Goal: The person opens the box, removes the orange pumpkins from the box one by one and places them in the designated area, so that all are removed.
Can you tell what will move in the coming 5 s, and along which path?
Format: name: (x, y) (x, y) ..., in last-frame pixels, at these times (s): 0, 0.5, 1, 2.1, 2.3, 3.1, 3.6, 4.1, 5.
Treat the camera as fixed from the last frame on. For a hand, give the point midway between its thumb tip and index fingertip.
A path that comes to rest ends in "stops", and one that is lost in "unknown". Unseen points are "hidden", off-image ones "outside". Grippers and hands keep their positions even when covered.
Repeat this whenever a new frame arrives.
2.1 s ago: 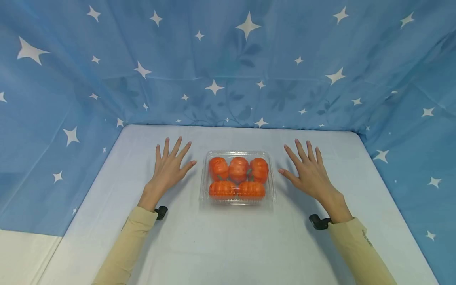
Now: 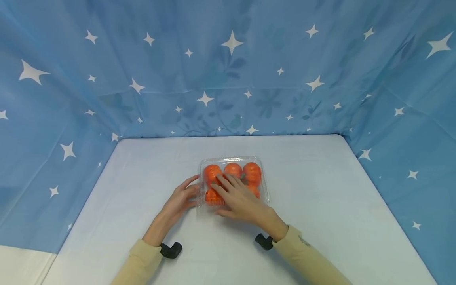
right hand: (217, 200) (213, 199) (212, 197) (212, 199) (212, 197) (235, 195) (247, 192) (256, 189) (259, 190)

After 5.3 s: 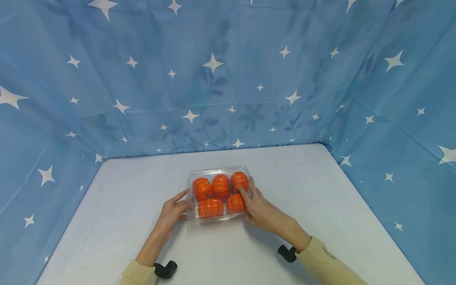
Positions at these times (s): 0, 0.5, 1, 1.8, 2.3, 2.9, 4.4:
right hand: (246, 202) (247, 202) (248, 202) (248, 197) (250, 174) (248, 155) (247, 159)

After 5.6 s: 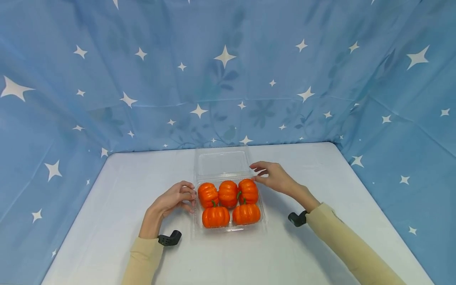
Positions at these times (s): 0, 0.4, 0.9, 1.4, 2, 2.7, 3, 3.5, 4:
small orange pumpkin: (248, 192) (248, 192) (248, 192) (249, 191) (247, 187) (253, 185) (254, 185) (260, 178) (269, 171)
right hand: (255, 174) (250, 187) (249, 192) (250, 191) (248, 187) (259, 186) (261, 186) (269, 179) (278, 172)

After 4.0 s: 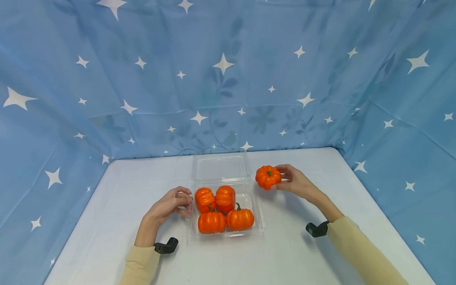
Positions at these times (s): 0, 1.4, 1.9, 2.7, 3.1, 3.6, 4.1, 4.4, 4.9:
right hand: (278, 177) (278, 174) (277, 175) (250, 201) (243, 216) (242, 220) (240, 220) (241, 220) (243, 211)

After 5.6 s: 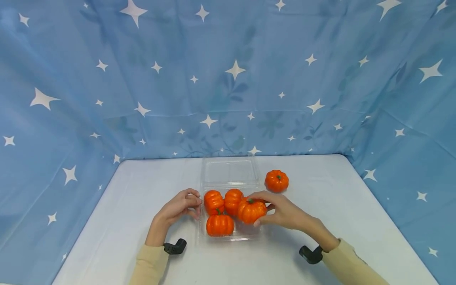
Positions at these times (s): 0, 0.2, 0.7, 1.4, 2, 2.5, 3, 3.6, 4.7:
small orange pumpkin: (252, 211) (254, 209) (259, 204) (271, 201) (287, 199) (302, 196) (302, 188) (300, 186) (299, 186)
right hand: (254, 213) (256, 211) (262, 209) (274, 205) (292, 203) (305, 197) (305, 189) (304, 187) (288, 176)

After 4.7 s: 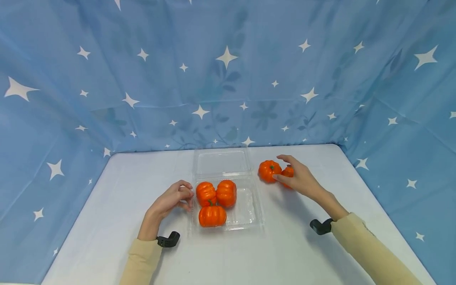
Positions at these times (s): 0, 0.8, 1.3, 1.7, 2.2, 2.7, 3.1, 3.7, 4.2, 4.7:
small orange pumpkin: (227, 193) (227, 193) (227, 193) (226, 193) (228, 195) (233, 198) (236, 200) (236, 196) (249, 187) (272, 185)
right hand: (281, 168) (254, 181) (238, 183) (230, 182) (232, 188) (234, 195) (241, 200) (242, 198) (257, 189) (280, 187)

